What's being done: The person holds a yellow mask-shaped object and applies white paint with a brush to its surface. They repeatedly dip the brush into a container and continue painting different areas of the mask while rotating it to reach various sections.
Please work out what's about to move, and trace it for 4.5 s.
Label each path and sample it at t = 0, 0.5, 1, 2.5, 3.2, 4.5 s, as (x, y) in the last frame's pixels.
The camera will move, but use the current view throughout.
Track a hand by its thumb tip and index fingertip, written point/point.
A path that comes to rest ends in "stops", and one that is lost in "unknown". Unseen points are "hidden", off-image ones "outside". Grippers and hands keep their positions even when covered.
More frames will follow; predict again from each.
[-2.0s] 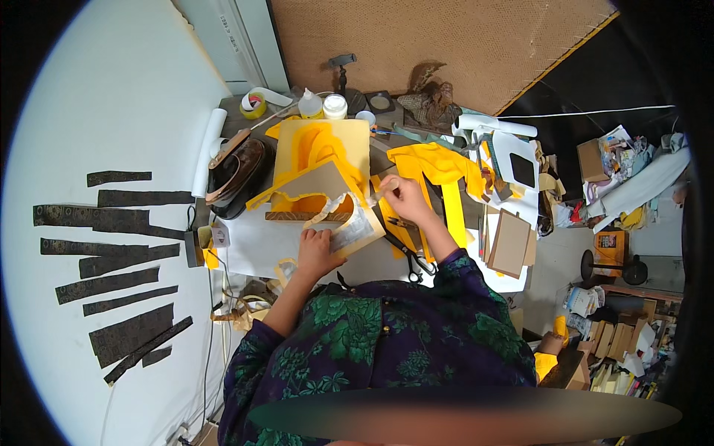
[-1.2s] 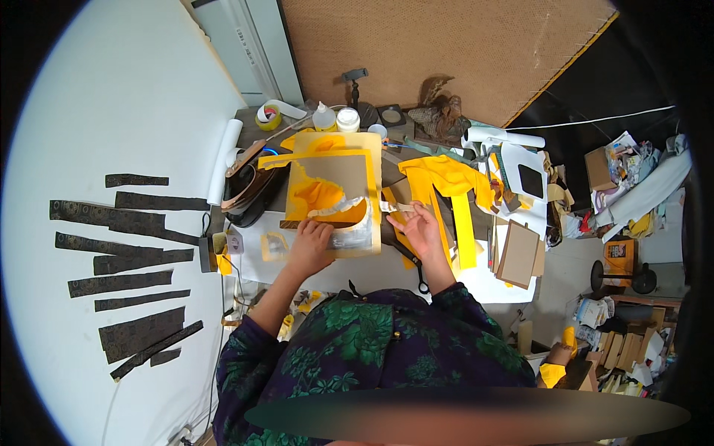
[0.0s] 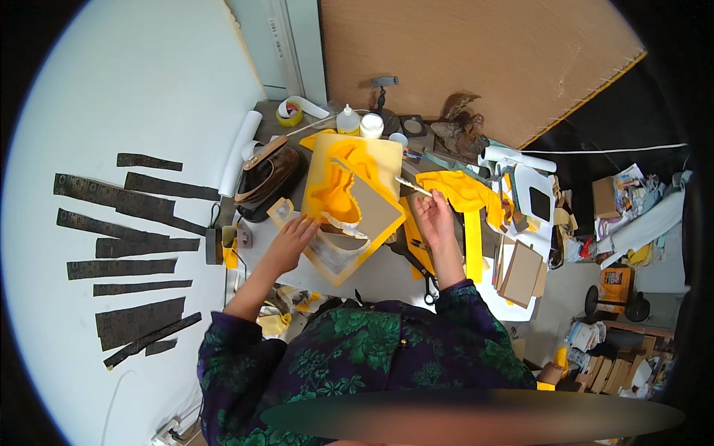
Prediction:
wooden-handled paintbrush: (417, 188) (385, 114) (394, 121) (358, 290) (364, 284) (398, 252)
left hand: (297, 246)/(318, 221) (291, 292)/(286, 299) (278, 320)/(278, 327) (291, 249)/(334, 232) stops
right hand: (435, 191)/(433, 193) (380, 111)/(388, 113) (405, 114)/(403, 121) (356, 289)/(366, 291) (363, 283)/(371, 285) (400, 256)/(401, 249)

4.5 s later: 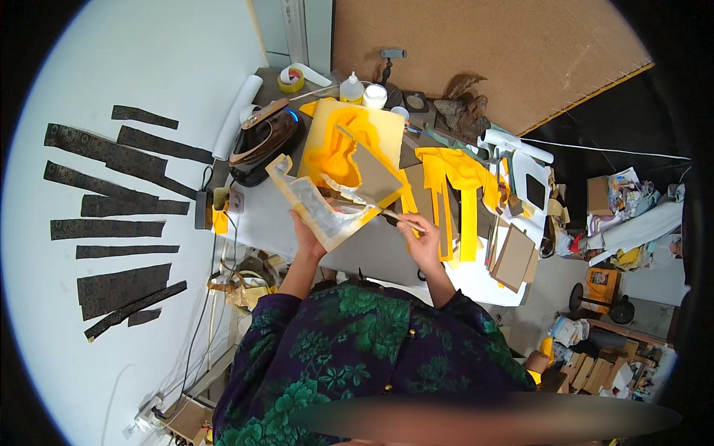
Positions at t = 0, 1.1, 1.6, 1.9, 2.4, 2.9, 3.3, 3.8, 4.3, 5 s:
yellow-edged cardboard cutout panel: (370, 193) (369, 198) (368, 201) (367, 199) (368, 201) (368, 201) (368, 201) (368, 207) (365, 207) (359, 199)
wooden-handled paintbrush: (397, 219) (368, 241) (380, 227) (383, 227) (379, 226) (390, 227) (383, 229) (415, 180) (436, 156) (441, 152)
left hand: (288, 209)/(327, 197) (285, 212)/(321, 202) (284, 212)/(323, 205) (285, 211)/(322, 204) (283, 213)/(325, 206) (285, 214)/(322, 204) (285, 214)/(323, 206) (281, 209)/(325, 207) (259, 189)/(311, 201) (227, 169)/(295, 161)
right hand: (400, 223)/(401, 216) (370, 243)/(377, 241) (380, 230)/(387, 230) (383, 226)/(388, 227) (378, 229)/(385, 229) (388, 225)/(394, 226) (386, 231)/(391, 232) (421, 195)/(421, 184) (433, 173)/(430, 168) (415, 160)/(413, 163)

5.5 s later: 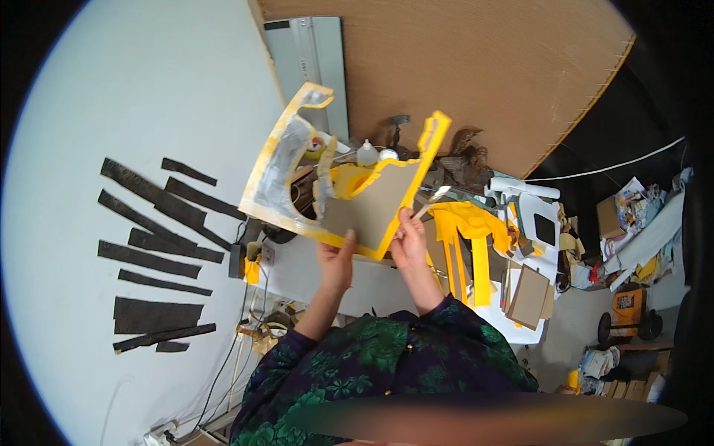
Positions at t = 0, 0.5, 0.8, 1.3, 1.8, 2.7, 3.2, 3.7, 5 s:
yellow-edged cardboard cutout panel: (340, 217) (252, 233) (250, 243) (272, 235) (310, 226) (309, 230) (305, 230) (304, 231) (308, 194)
wooden-handled paintbrush: (431, 202) (406, 169) (394, 152) (412, 149) (369, 200) (310, 254) (305, 261) (300, 271) (356, 184)
left hand: (350, 234)/(338, 220) (253, 251)/(226, 238) (247, 262)/(221, 250) (278, 254)/(251, 233) (310, 253)/(284, 212) (316, 261)/(311, 247) (312, 262)/(310, 254) (311, 266)/(308, 254) (306, 253)/(306, 216)
right hand: (403, 211)/(404, 212) (414, 167)/(418, 172) (391, 145)/(396, 149) (428, 149)/(426, 159) (398, 192)/(392, 191) (331, 271)/(318, 266) (328, 283)/(314, 276) (335, 289)/(309, 289) (342, 217)/(338, 196)

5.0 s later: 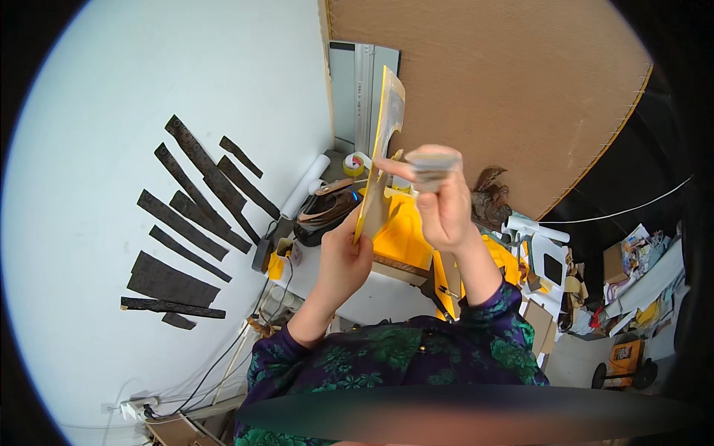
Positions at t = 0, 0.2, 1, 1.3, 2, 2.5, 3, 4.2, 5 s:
yellow-edged cardboard cutout panel: (376, 184) (378, 200) (357, 199) (360, 199) (360, 196) (351, 197) (355, 197) (355, 229) (280, 210)
wooden-handled paintbrush: (433, 169) (386, 183) (424, 206) (390, 244) (397, 212) (412, 237) (429, 209) (510, 218) (426, 183)
left hand: (363, 234)/(371, 202) (367, 235)/(376, 207) (356, 234)/(353, 216) (364, 246)/(358, 222) (364, 251)/(354, 226) (357, 252)/(347, 227) (359, 253)/(349, 229) (344, 257)/(342, 239) (282, 259)/(263, 237)
right hand: (421, 191)/(417, 178) (391, 202)/(384, 183) (441, 216)/(439, 201) (401, 258)/(397, 246) (424, 208)/(416, 201) (427, 243)/(422, 234) (449, 209)/(436, 208) (513, 237)/(507, 238) (426, 177)/(428, 177)

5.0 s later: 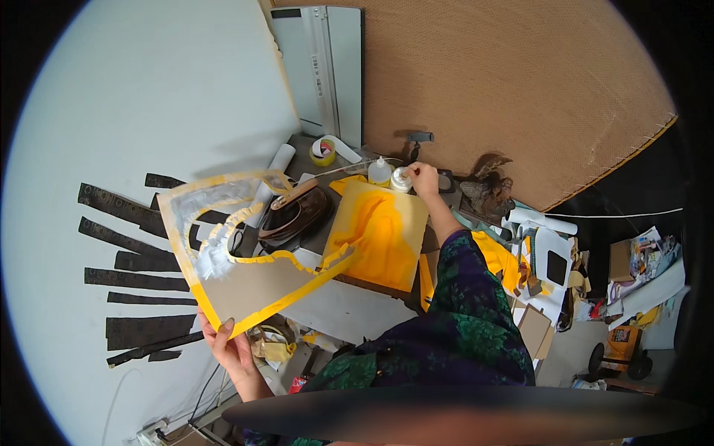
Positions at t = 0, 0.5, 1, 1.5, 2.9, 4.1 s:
yellow-edged cardboard cutout panel: (218, 262) (207, 227) (252, 230) (269, 262) (305, 247) (278, 248)
wooden-handled paintbrush: (408, 173) (446, 171) (327, 320) (370, 362) (423, 298) (384, 325)
left hand: (229, 323)/(206, 297) (187, 289)/(192, 264) (213, 296)/(212, 265) (245, 323)/(222, 290) (287, 286)/(284, 254) (267, 298)/(256, 279)
right hand: (408, 166)/(411, 166) (471, 171)/(465, 180) (366, 328)/(358, 320) (382, 379)/(376, 380) (459, 314)/(454, 295) (407, 332)/(398, 327)

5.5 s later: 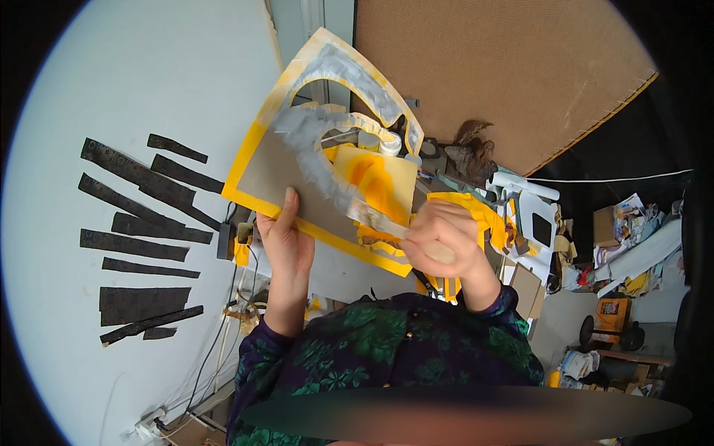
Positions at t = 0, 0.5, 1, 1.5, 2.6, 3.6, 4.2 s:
yellow-edged cardboard cutout panel: (303, 139) (296, 143) (298, 142) (228, 152) (271, 132) (277, 155) (272, 152)
wooden-handled paintbrush: (390, 227) (390, 244) (383, 250) (420, 136) (382, 192) (359, 284) (376, 281)
left hand: (290, 192)/(275, 174) (287, 195)/(271, 181) (288, 194)/(272, 178) (231, 206)/(232, 188) (248, 188)/(255, 171) (235, 216)/(243, 187) (232, 218)/(243, 190)
right hand: (398, 237)/(414, 236) (398, 252)/(410, 252) (402, 261)/(412, 259) (427, 132)/(427, 139) (403, 182)/(411, 188) (379, 286)/(388, 287) (395, 291)/(401, 290)

